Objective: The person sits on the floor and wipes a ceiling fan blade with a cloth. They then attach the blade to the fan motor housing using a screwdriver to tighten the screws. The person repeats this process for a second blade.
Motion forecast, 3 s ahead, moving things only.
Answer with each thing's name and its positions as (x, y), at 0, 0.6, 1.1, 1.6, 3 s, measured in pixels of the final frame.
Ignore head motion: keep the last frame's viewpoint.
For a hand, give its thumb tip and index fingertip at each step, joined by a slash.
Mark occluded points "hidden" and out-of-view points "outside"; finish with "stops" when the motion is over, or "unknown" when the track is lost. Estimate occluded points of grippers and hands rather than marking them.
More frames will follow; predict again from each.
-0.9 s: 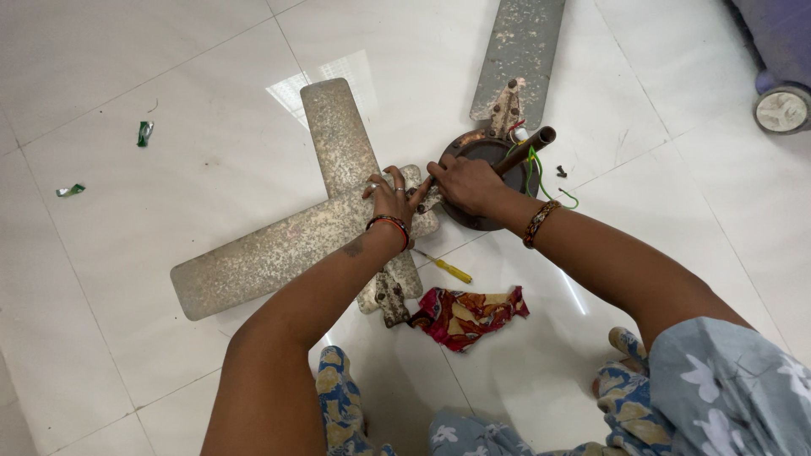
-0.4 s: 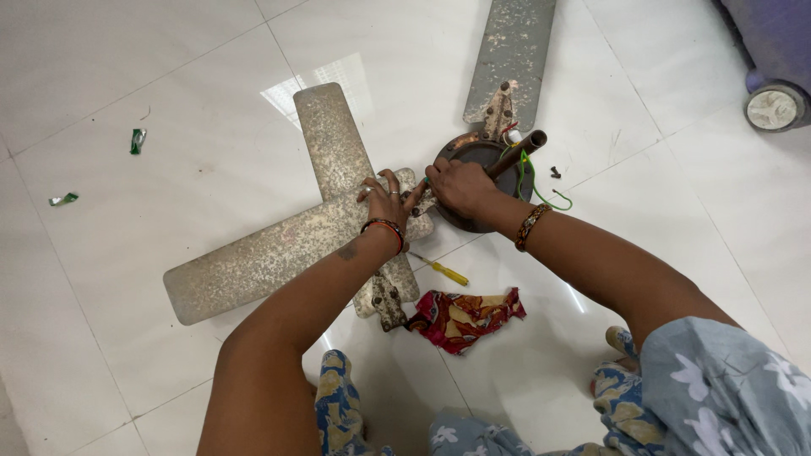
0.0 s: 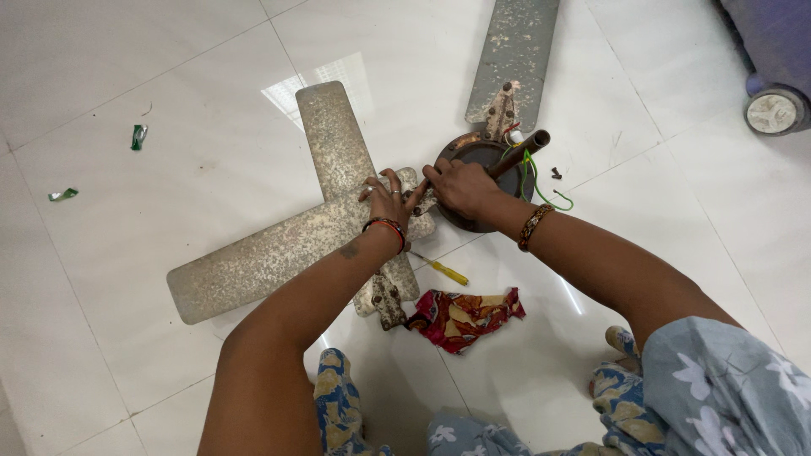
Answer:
small black screws: (556, 174) (556, 174) (556, 174) (556, 174) (523, 219)
right hand: (433, 192)/(434, 176) (440, 191)/(442, 178) (490, 261)/(485, 252) (549, 230)/(540, 216) (527, 245)/(525, 220)

